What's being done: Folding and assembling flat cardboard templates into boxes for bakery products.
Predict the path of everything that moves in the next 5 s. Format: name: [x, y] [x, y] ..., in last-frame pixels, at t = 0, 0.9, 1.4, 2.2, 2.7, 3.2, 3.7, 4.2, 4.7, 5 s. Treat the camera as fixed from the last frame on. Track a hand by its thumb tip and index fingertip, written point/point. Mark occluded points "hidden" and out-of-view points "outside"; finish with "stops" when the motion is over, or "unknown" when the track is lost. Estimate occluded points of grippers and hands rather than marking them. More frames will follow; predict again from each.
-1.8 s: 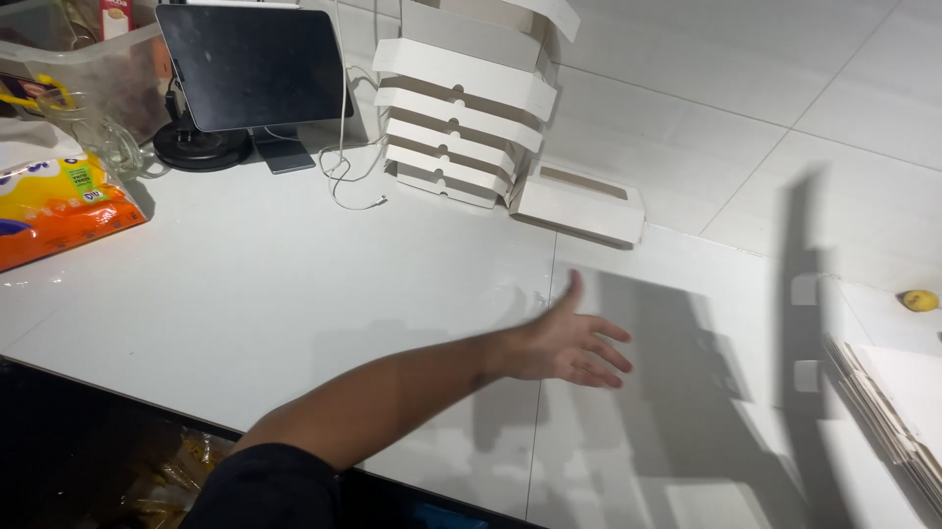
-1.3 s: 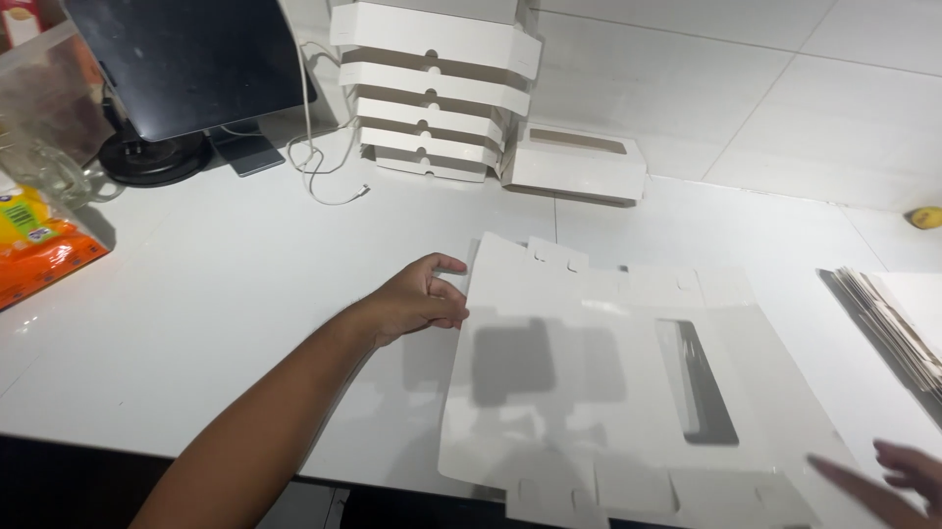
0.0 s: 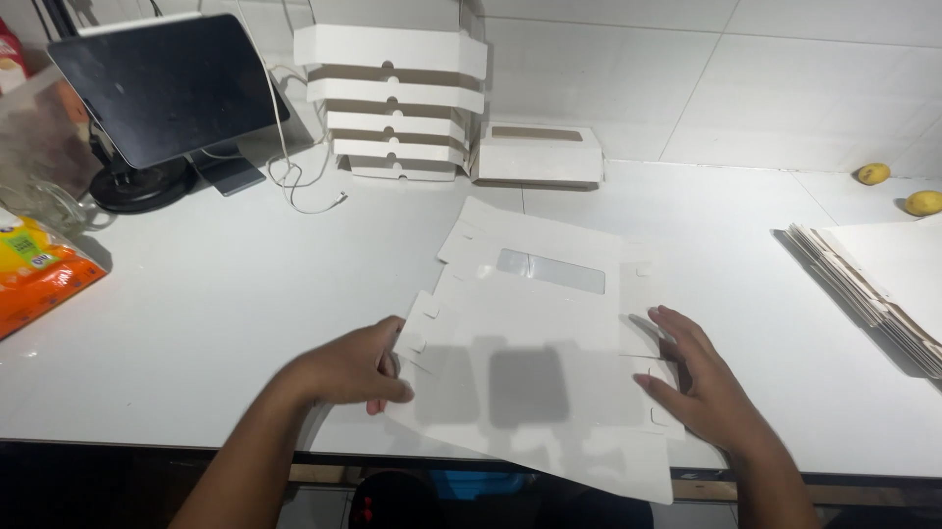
white cardboard box template with window: [533, 345] [543, 349] [543, 349] [549, 348] [540, 326] [540, 323] [544, 335] [499, 315] [479, 293] [472, 288]
left hand: [410, 399]/[399, 364] [365, 356]/[379, 362] [360, 351]/[372, 356] [441, 434]/[410, 447] [501, 460]/[489, 411] [518, 472]/[488, 400] [465, 427]/[461, 412] [386, 348]/[386, 365] [554, 362]/[563, 313] [546, 339]/[539, 318]
right hand: [644, 379]/[650, 316] [687, 358]/[694, 337] [697, 356]/[694, 339] [661, 478]/[678, 480] [592, 467]/[610, 427] [591, 461]/[603, 406] [660, 427]/[653, 393] [602, 360]/[594, 349] [535, 340]/[530, 329] [577, 322]/[596, 322]

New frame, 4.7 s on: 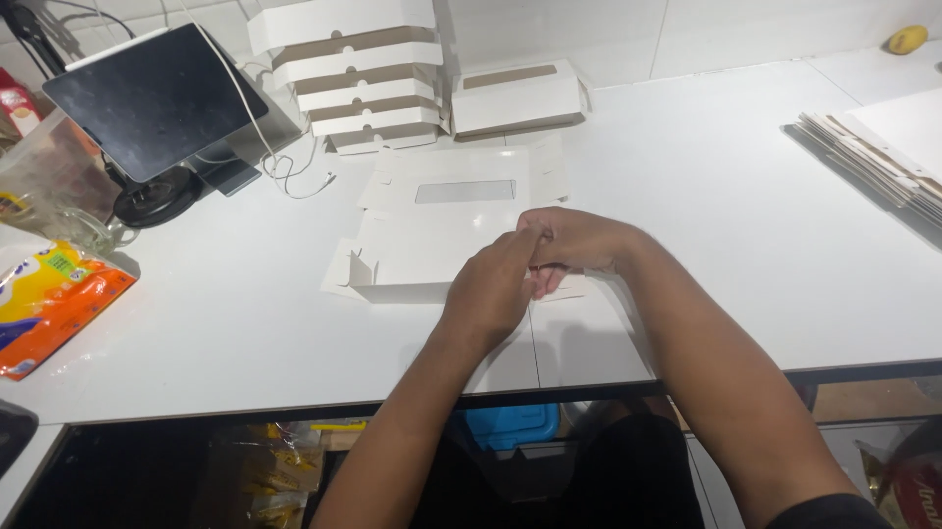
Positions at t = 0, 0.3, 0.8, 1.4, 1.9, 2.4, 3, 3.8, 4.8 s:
white cardboard box template with window: [456, 231] [449, 227] [450, 217] [446, 216] [446, 216] [454, 215] [495, 227] [430, 259] [399, 254]
left hand: [533, 281]/[537, 233] [523, 261]/[517, 244] [519, 238]/[523, 234] [500, 241]/[502, 243] [516, 243]/[516, 239] [511, 245]/[510, 242] [444, 274]/[474, 241] [522, 254]/[515, 262] [500, 217]/[499, 232]
right hand: [512, 263]/[511, 257] [563, 246]/[585, 243] [531, 245]/[544, 219] [529, 241]/[535, 221] [522, 246]/[532, 216] [525, 236]/[526, 222] [608, 206]/[596, 207] [574, 163]/[565, 175] [528, 235]/[519, 230]

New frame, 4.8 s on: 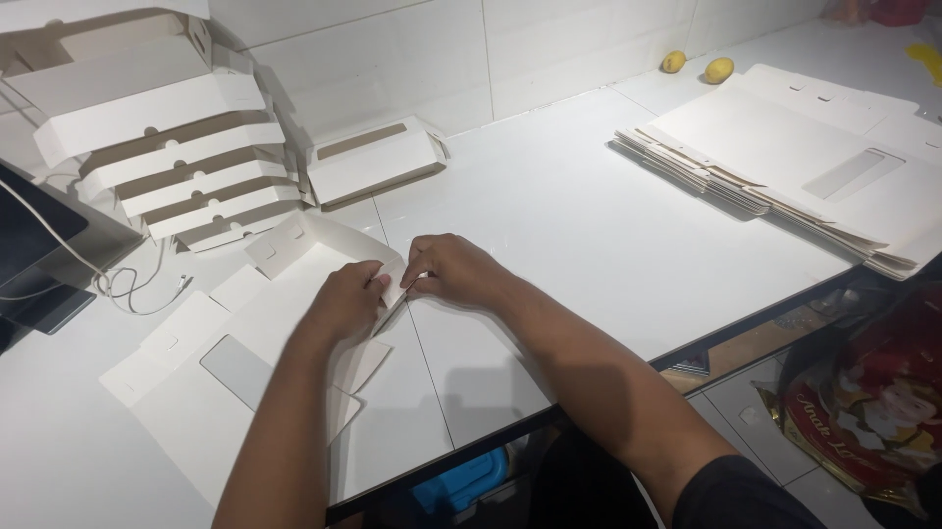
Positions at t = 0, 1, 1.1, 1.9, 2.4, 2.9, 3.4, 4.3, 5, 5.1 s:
white cardboard box template with window: [280, 345] [289, 329] [290, 327] [288, 326] [292, 325] [290, 324] [326, 332] [345, 321] [357, 314] [357, 310]
left hand: [383, 278]/[386, 293] [386, 284]/[388, 267] [388, 283]/[389, 263] [387, 283]/[390, 257] [395, 280]/[399, 267] [394, 287]/[400, 271] [328, 427]/[350, 415] [300, 347]/[312, 377] [303, 342]/[277, 328] [300, 334]/[277, 329]
right hand: [411, 291]/[402, 288] [409, 271]/[407, 268] [409, 271]/[408, 267] [415, 262]/[409, 263] [421, 260]/[420, 262] [409, 263]/[413, 257] [449, 199]/[452, 220] [380, 253]/[411, 293] [406, 268]/[407, 255] [408, 271]/[410, 259]

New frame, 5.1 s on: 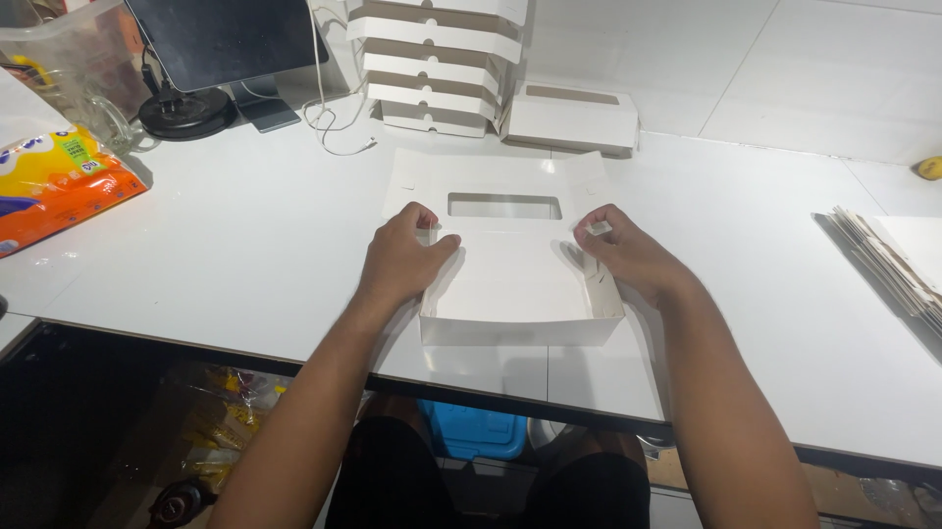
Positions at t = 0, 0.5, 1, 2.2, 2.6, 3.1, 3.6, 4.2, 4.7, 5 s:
white cardboard box template with window: [511, 247] [522, 232] [496, 211] [490, 215] [493, 213] [491, 211] [485, 217] [512, 211] [536, 200] [526, 195]
left hand: [456, 241]/[434, 227] [438, 229]/[432, 236] [574, 210]/[561, 225] [562, 235]/[565, 232] [574, 241]/[574, 237] [573, 237]/[573, 236] [588, 187]/[564, 193] [475, 275]/[495, 252] [474, 271]/[488, 248] [477, 287]/[499, 252]
right hand: [579, 237]/[578, 228] [600, 245]/[585, 247] [570, 231]/[564, 204] [579, 248]/[580, 234] [574, 246]/[582, 231] [583, 239]/[582, 235] [575, 258]/[602, 216] [566, 247]/[573, 248] [521, 280]/[506, 263] [543, 273]/[511, 237]

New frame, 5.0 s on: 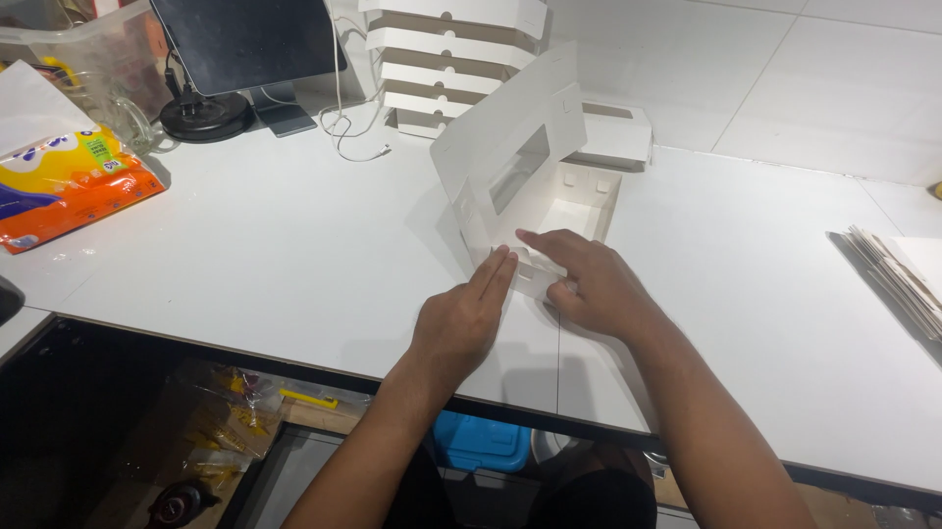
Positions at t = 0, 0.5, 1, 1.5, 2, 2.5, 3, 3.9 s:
white cardboard box template with window: [537, 203] [571, 223] [583, 233] [587, 242] [582, 236] [577, 235] [572, 237] [569, 244]
left hand: [485, 293]/[508, 259] [511, 297]/[506, 287] [486, 284]/[489, 310] [486, 289]/[494, 307] [492, 286]/[496, 301] [491, 289]/[498, 302] [488, 291]/[496, 303] [478, 267]/[478, 284]
right hand: [552, 281]/[520, 244] [535, 272]/[534, 274] [512, 277]/[501, 282] [508, 285]/[496, 285] [500, 277]/[495, 278] [498, 278]/[490, 279] [489, 295]/[474, 281] [487, 288]/[475, 267]

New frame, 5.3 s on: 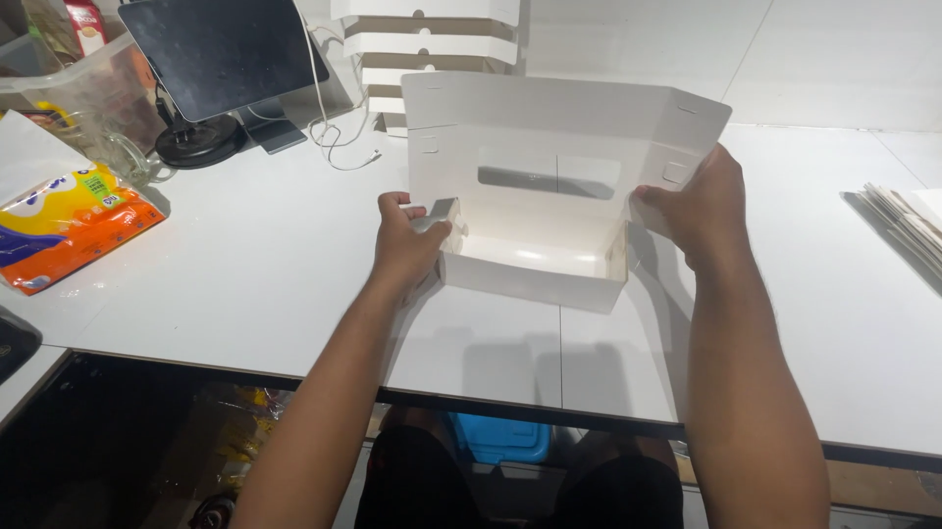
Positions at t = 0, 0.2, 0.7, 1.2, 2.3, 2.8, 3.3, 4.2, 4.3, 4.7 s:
white cardboard box template with window: [542, 213] [528, 200] [522, 222] [522, 210] [515, 178] [502, 189] [505, 195] [500, 198] [502, 198] [494, 200]
left hand: [441, 227]/[405, 199] [441, 197]/[424, 199] [423, 231]/[432, 184] [452, 252]/[437, 172] [467, 228]/[430, 183] [457, 182]/[440, 174] [438, 189]/[409, 165] [438, 189]/[365, 150] [437, 190]/[377, 154] [436, 191]/[412, 172]
right hand: [638, 196]/[685, 152] [646, 197]/[653, 182] [591, 238]/[601, 204] [590, 286]/[596, 200] [568, 199]/[586, 167] [563, 183]/[565, 164] [578, 176]/[607, 158] [573, 186]/[602, 157] [563, 186]/[605, 154] [561, 189]/[576, 151]

